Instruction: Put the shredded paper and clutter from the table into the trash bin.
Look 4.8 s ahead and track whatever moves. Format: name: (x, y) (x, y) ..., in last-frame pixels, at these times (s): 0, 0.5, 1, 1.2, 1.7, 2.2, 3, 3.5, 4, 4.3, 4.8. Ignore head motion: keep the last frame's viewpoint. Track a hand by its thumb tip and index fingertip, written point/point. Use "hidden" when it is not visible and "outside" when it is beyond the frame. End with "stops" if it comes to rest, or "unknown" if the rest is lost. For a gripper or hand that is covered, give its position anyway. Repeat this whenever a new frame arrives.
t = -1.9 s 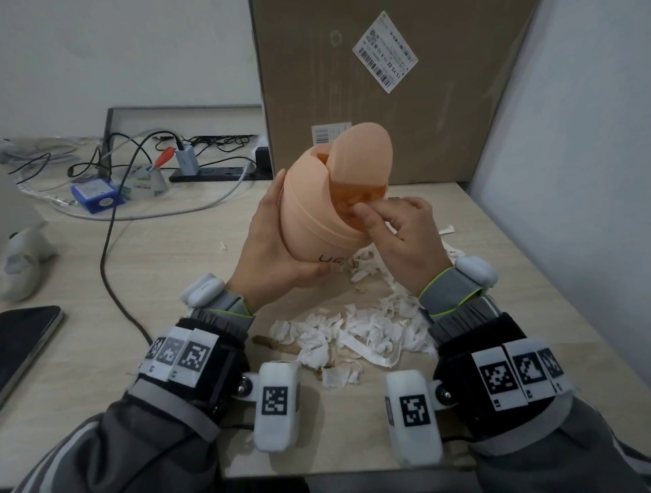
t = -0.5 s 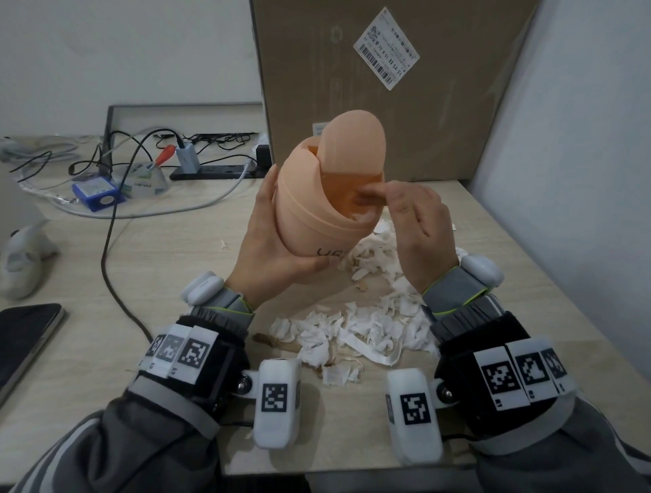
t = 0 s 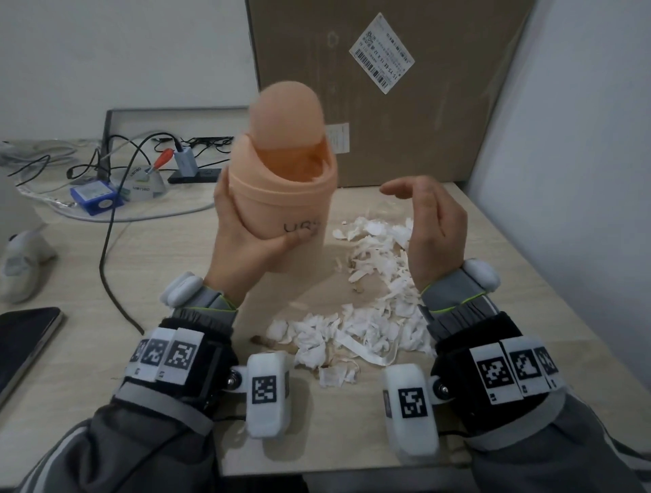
peach swing-lid trash bin: (284, 193) (140, 202) (139, 208) stops
pile of shredded white paper: (370, 310) (370, 310) (370, 310) (370, 310) (370, 310) (370, 310) (370, 310) (410, 305) (414, 299) (405, 257) (406, 255)
left hand: (309, 234)/(229, 165) (185, 217)/(77, 198) (179, 223)/(75, 210) (161, 205)/(59, 198) (245, 236)/(239, 216) (273, 246)/(259, 237) (272, 282)/(279, 309) (346, 303)/(353, 326) (364, 355)/(369, 388) (375, 303)/(379, 313) (387, 299)/(388, 336)
right hand: (429, 183)/(388, 185) (421, 194)/(390, 209) (421, 194)/(391, 215) (420, 195)/(390, 216) (417, 200)/(390, 219) (433, 208)/(414, 219) (469, 229)/(451, 267) (436, 282)/(428, 320) (397, 332)/(408, 373) (389, 284)/(386, 307) (407, 292)/(408, 331)

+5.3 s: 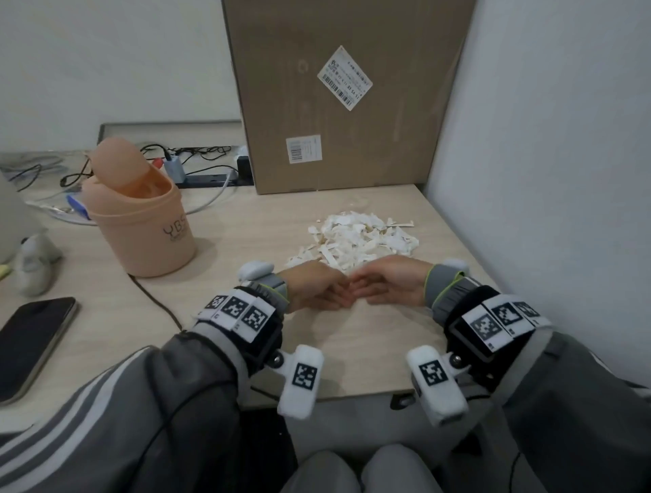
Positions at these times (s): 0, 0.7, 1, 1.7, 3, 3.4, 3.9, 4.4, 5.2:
peach swing-lid trash bin: (139, 215) (139, 215) (139, 215) (139, 215) (147, 196) (162, 204) (302, 190) (309, 177) (251, 185)
pile of shredded white paper: (356, 241) (357, 246) (353, 243) (358, 242) (327, 246) stops
left hand: (348, 281)/(353, 294) (316, 245)/(319, 256) (315, 221)/(314, 226) (354, 205)/(349, 224) (165, 204)/(128, 193) (155, 193)/(117, 172) (298, 186)/(277, 172) (320, 217)/(270, 161) (281, 212)/(198, 174)
right hand: (354, 273)/(346, 282) (376, 239)/(379, 248) (388, 227)/(381, 253) (372, 214)/(374, 216) (393, 222)/(375, 227) (364, 212)/(351, 216) (310, 235)/(331, 187) (324, 212)/(322, 190) (307, 257)/(319, 245)

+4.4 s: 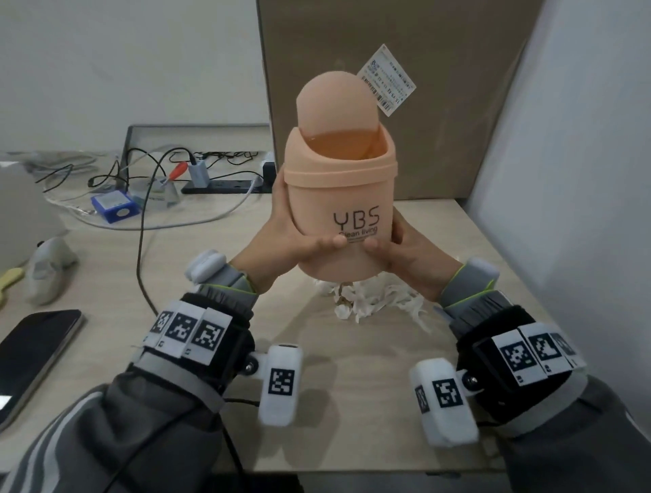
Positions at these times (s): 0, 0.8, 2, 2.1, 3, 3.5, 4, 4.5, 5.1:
peach swing-lid trash bin: (341, 190) (276, 196) (284, 206) (284, 207) (322, 215) (332, 221) (323, 214) (329, 218) (307, 203)
clump of paper shreds with brown scrap: hidden (354, 272) (371, 231) (372, 230) (391, 193) (355, 209) (348, 206) hidden hidden
left hand: (355, 243)/(299, 171) (308, 230)/(220, 183) (311, 240)/(231, 188) (311, 240)/(232, 187) (327, 263)/(272, 186) (333, 271)/(286, 187) (336, 262)/(273, 186) (331, 266)/(280, 184) (328, 250)/(257, 180)
right hand: (359, 237)/(356, 207) (334, 282)/(348, 267) (382, 228)/(378, 222) (380, 234)/(377, 220) (401, 194)/(409, 190) (359, 209)/(349, 212) (372, 200)/(371, 190) (393, 194)/(360, 209) (401, 210)/(400, 209)

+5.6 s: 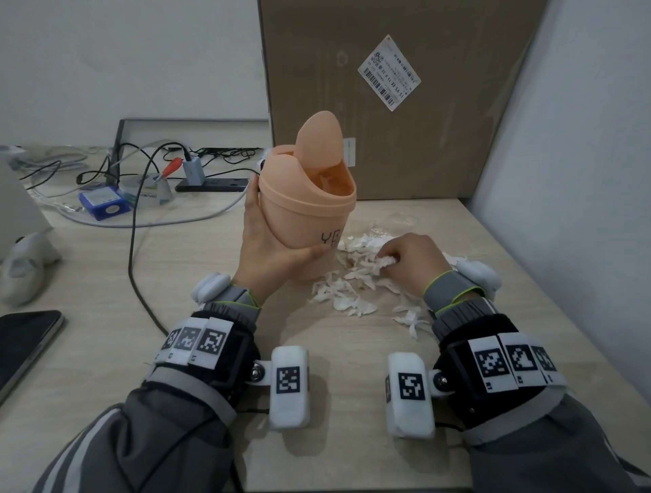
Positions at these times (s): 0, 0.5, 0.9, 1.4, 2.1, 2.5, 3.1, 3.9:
peach swing-lid trash bin: (307, 200) (308, 203) (310, 205) (311, 204) (324, 212) (337, 217) (329, 212) (315, 203)
small clump of white paper shreds: (379, 261) (403, 219) (399, 225) (387, 228) (401, 179) (370, 220) hidden hidden
left hand: (330, 246)/(253, 171) (329, 247)/(255, 173) (329, 251)/(257, 176) (330, 251)/(257, 176) (337, 262)/(275, 175) (345, 273)/(294, 174) (341, 263)/(281, 176) (335, 249)/(263, 175)
right hand: (382, 265)/(376, 254) (404, 219)/(403, 216) (406, 224)/(400, 217) (399, 222)/(387, 223) (412, 185)/(424, 172) (373, 212)/(364, 202) (384, 186)/(356, 205) (390, 276)/(403, 240)

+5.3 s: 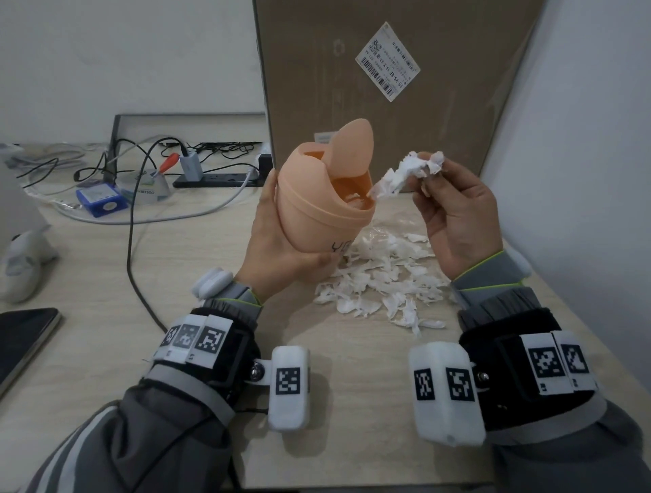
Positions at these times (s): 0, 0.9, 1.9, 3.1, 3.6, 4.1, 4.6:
peach swing-lid trash bin: (323, 201) (335, 209) (310, 196) (302, 202) stops
pile of shredded white paper: (379, 274) (379, 274) (383, 275) (372, 277) (378, 277) (375, 268) (361, 275)
left hand: (337, 255)/(273, 170) (346, 263)/(289, 167) (332, 243)/(258, 170) (325, 242)/(251, 175) stops
right hand: (425, 173)/(422, 155) (378, 186)/(350, 213) (415, 224)/(411, 230) (426, 226)/(411, 262) (411, 251)/(412, 311) (422, 231)/(418, 249) (398, 268)/(404, 252)

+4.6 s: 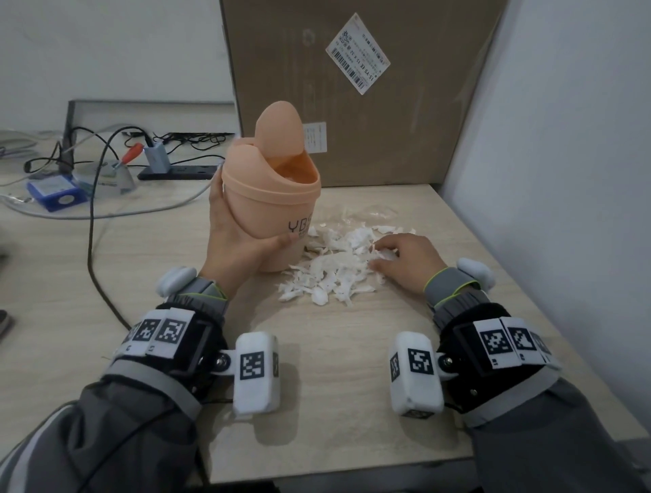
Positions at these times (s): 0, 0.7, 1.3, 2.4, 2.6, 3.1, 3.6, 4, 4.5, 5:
peach swing-lid trash bin: (272, 194) (272, 194) (272, 194) (278, 194) (281, 195) (279, 194) (275, 195) (292, 199) stops
tangled clump of white paper shreds: (374, 252) (380, 238) (374, 229) (317, 134) (303, 143) (315, 165) (318, 178) (321, 187) (316, 189) hidden
left hand: (298, 235)/(220, 167) (295, 236)/(222, 170) (297, 236)/(222, 170) (300, 239)/(227, 162) (301, 240)/(228, 164) (302, 240)/(227, 165) (297, 238)/(220, 168) (307, 247)/(240, 164) stops
right hand: (369, 260)/(375, 244) (401, 234)/(385, 229) (384, 231)/(392, 223) (325, 140)/(339, 131) (309, 161)/(324, 153) (329, 153)/(315, 174) (332, 191)/(339, 182) (325, 180)/(317, 173) (351, 150)/(319, 175) (366, 150)/(320, 189)

